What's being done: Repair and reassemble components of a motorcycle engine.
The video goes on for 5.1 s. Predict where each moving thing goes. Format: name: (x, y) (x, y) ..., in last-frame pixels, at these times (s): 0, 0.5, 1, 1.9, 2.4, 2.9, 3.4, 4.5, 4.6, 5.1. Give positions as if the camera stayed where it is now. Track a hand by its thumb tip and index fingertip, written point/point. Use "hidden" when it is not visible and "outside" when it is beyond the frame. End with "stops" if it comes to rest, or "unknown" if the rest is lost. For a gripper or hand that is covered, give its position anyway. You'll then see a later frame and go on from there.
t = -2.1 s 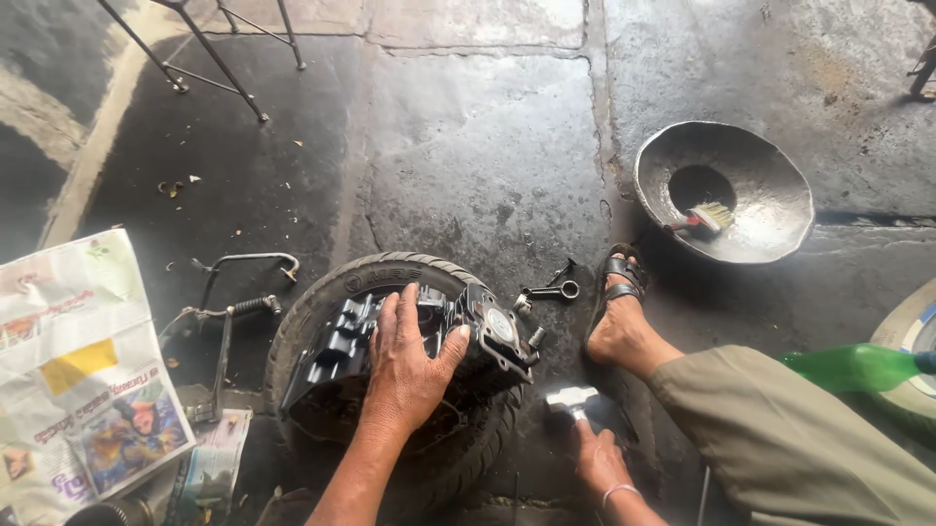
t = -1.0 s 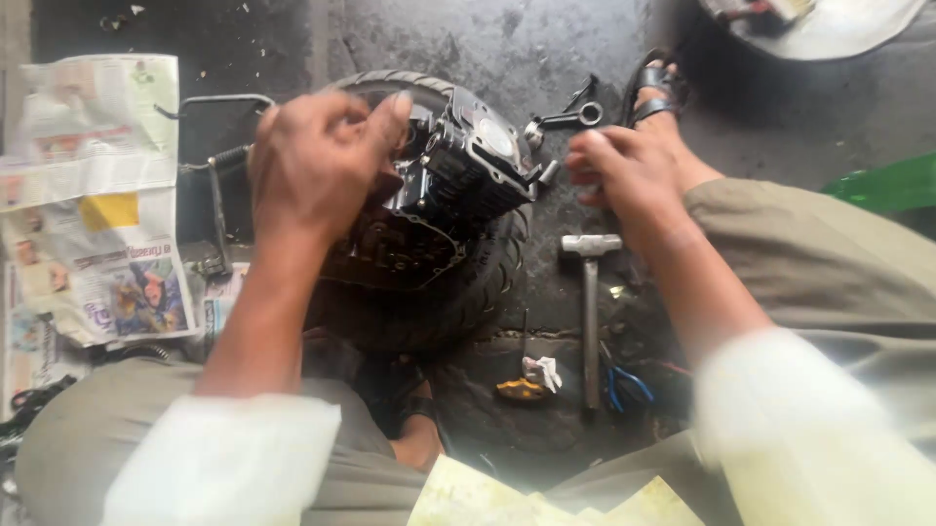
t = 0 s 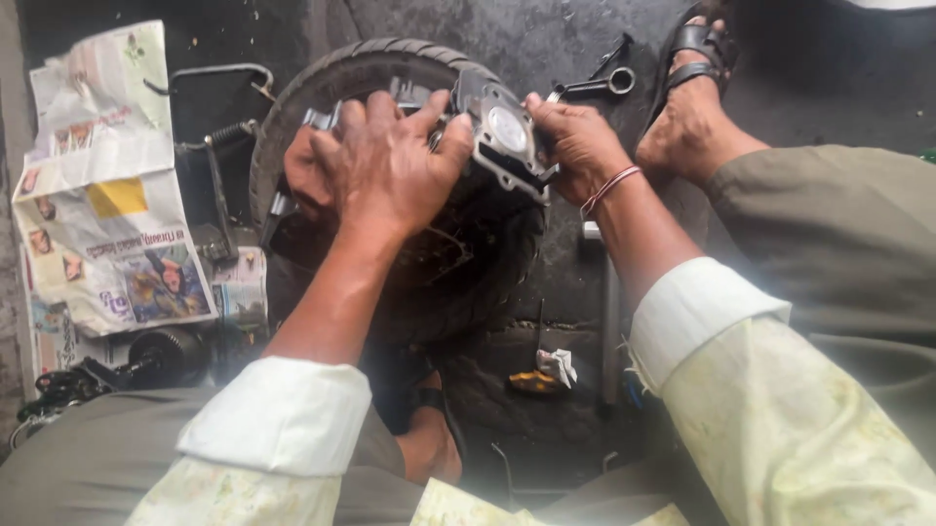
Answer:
black motorcycle engine block: (417, 190) (400, 193) (346, 161) (359, 176) (361, 173) (338, 197) (378, 177) (404, 191) stops
reddish-brown rag: (304, 168) (292, 166) (573, 57) (502, 134) (492, 116) (456, 140) (566, 205) (557, 204) stops
left hand: (465, 121)/(438, 95) (453, 134)/(426, 98) outside (436, 131)/(395, 67) (433, 138)/(396, 68) (431, 157)/(394, 87) (433, 141)/(403, 81) (436, 154)/(425, 110) (435, 155)/(425, 112) (432, 161)/(420, 116)
right hand: (531, 89)/(520, 106) (517, 104)/(505, 121) (558, 54)/outside (516, 158)/(508, 121) (497, 157)/(488, 125) (480, 135)/(465, 113) (534, 151)/(531, 155) (510, 149)/(508, 160) stops

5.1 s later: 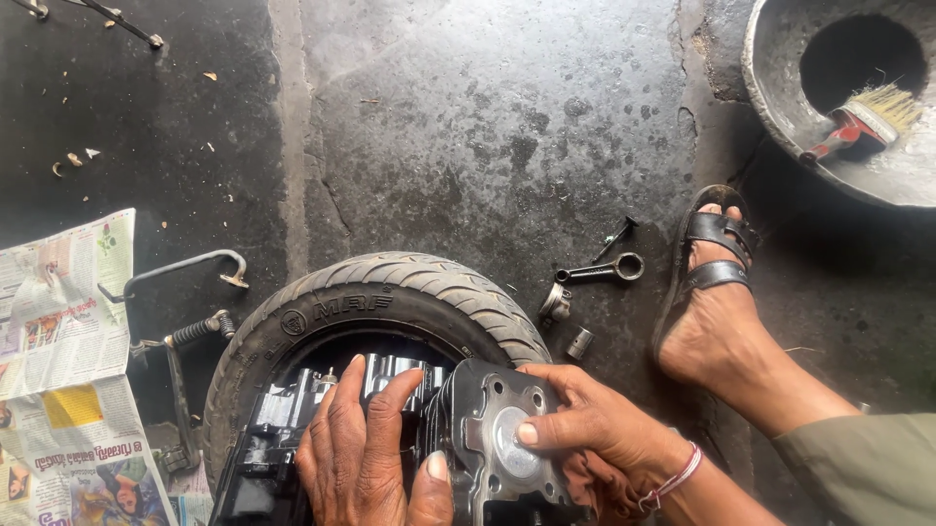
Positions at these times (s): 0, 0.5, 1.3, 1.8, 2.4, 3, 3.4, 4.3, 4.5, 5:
black motorcycle engine block: (398, 460) (397, 461) (407, 454) (402, 456) (401, 457) outside outside (361, 484) (349, 481) (348, 463)
reddish-brown rag: (597, 485) (597, 493) (602, 490) (592, 491) (591, 477) (837, 484) outside (634, 422) (520, 410) (486, 315)
left hand: (429, 451)/(412, 377) (428, 451)/(410, 378) (429, 442)/(413, 379) (423, 445)/(413, 385) (424, 450)/(398, 374) outside/(426, 433) outside (517, 442)/(425, 331) (537, 444)/(448, 355) (540, 436)/(446, 363)
right hand: (528, 426)/(524, 381) (522, 429)/(504, 386) (523, 445)/(492, 411) (515, 443)/(495, 419) (525, 431)/(511, 389) (896, 432)/(925, 354) outside (692, 422)/(650, 386) (541, 458)/(523, 410) (536, 401)/(506, 379)

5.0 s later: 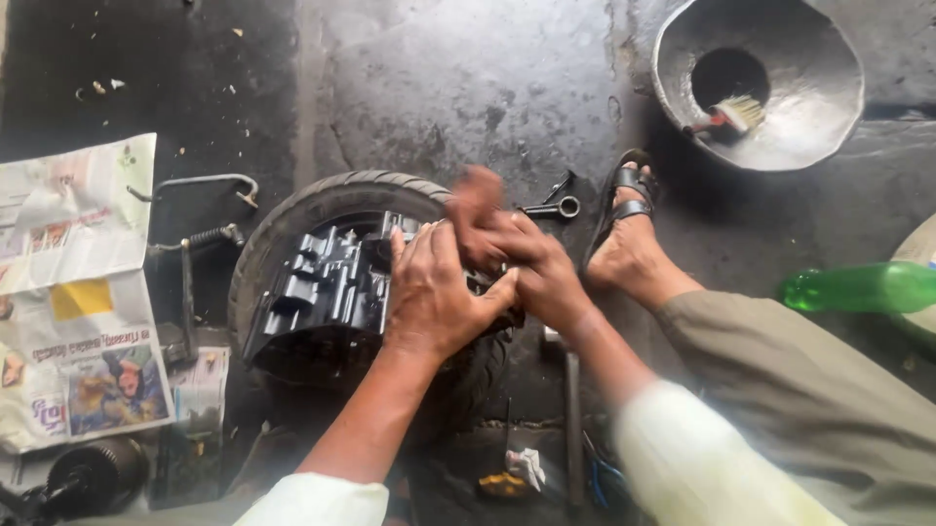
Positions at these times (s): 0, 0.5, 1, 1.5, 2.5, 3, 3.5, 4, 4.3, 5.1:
black motorcycle engine block: (373, 300) (373, 299) (375, 297) (374, 300) (370, 319) (366, 295) (366, 311) (374, 295) (372, 306) (373, 325)
reddish-brown rag: (477, 212) (459, 217) (515, 251) (514, 249) (582, 282) (457, 212) (459, 235) (477, 234) (582, 235) (580, 377)
left hand: (512, 273)/(452, 227) (512, 280)/(453, 233) (510, 273)/(434, 193) (496, 256)/(445, 196) (448, 232)/(447, 208) (431, 231)/(429, 205) (421, 240)/(434, 215) (427, 246)/(432, 220) (418, 245)/(417, 217) (604, 385)/(604, 351)
right hand: (507, 275)/(486, 260) (492, 270)/(478, 244) (518, 295)/(502, 267) (514, 306)/(504, 281) (608, 262)/(597, 247) (459, 207)/(461, 191) (500, 176)/(474, 186) (475, 255)/(460, 241) (587, 227)/(573, 223) (610, 322)/(568, 325)

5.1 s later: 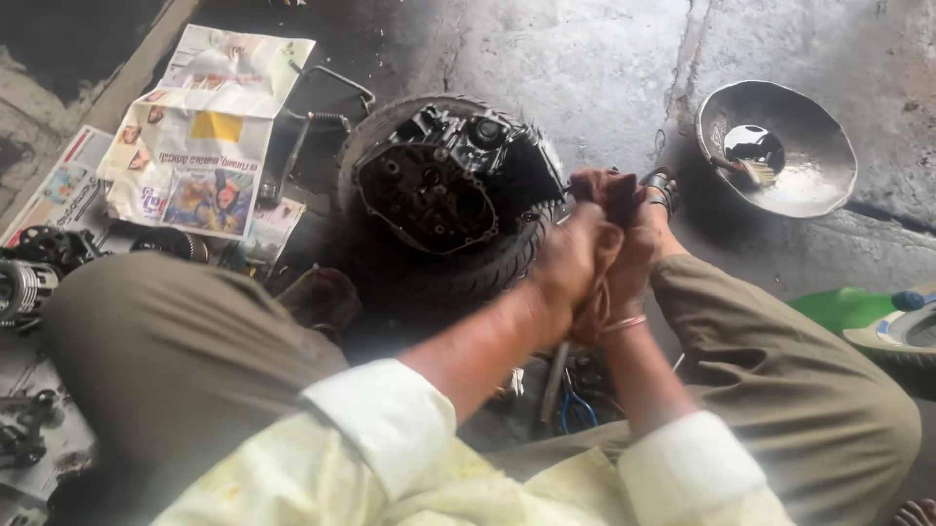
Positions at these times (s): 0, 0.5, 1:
reddish-brown rag: (603, 226) (582, 224) (541, 198)
left hand: (622, 223)/(622, 221) (597, 280)/(609, 284) outside/(16, 205)
right hand: (638, 188)/(611, 177) (592, 228)/(590, 200) (524, 246)/(515, 206)

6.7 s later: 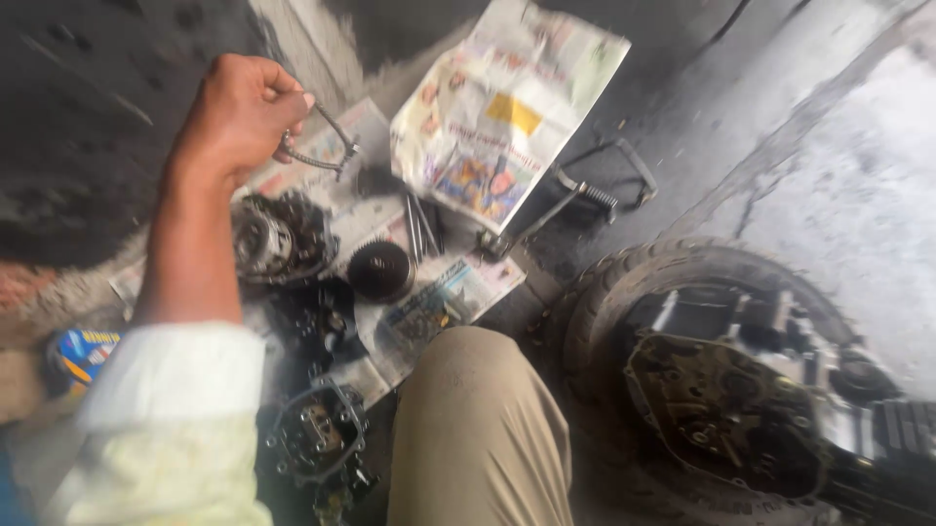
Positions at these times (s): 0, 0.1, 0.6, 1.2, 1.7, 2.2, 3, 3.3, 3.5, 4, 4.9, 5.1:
metal timing chain: (329, 146) (374, 75) outside outside outside outside outside outside outside outside outside outside
left hand: (305, 100)/(302, 106) outside unknown

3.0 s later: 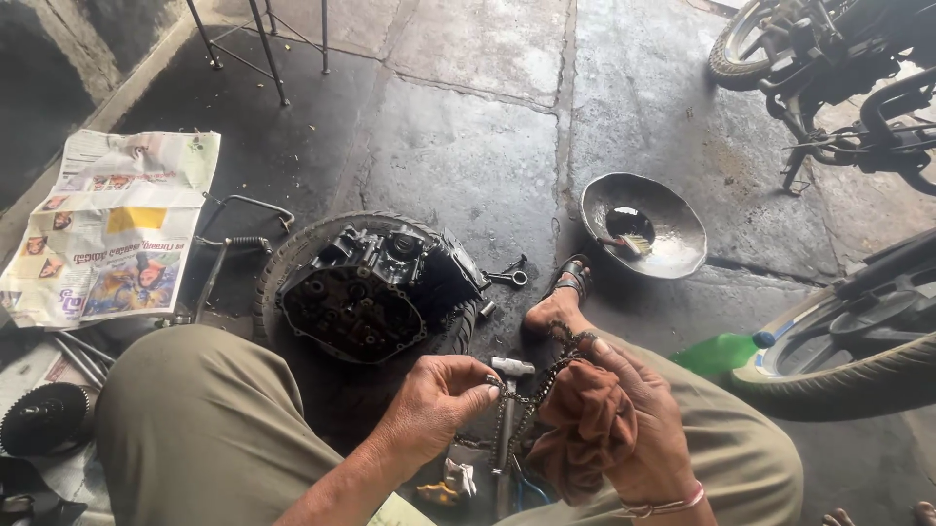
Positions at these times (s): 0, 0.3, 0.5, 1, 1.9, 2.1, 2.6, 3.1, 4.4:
reddish-brown rag: (582, 427) (578, 433) (588, 435) (573, 434) (539, 502) (551, 492) (573, 523) (586, 491) (545, 499)
metal timing chain: (538, 383) (523, 382) (502, 385) (498, 402) (483, 364) (507, 395) (516, 416) (525, 396) (537, 404)
left hand: (499, 396)/(501, 393) (492, 364)/(486, 363) (469, 346)/(462, 346) (476, 356)/(476, 362) (463, 351)/(470, 359) (463, 337)/(469, 347) (487, 340)/(496, 356) (486, 361)/(487, 363) (530, 415)/(522, 401)
right hand: (606, 348)/(583, 346) (599, 353)/(566, 364) (609, 370)/(566, 385) (558, 390)/(583, 364) (579, 450)/(527, 408) (565, 439)/(547, 425) (555, 459)/(544, 447) (597, 436)/(583, 429) (557, 436)/(556, 405)

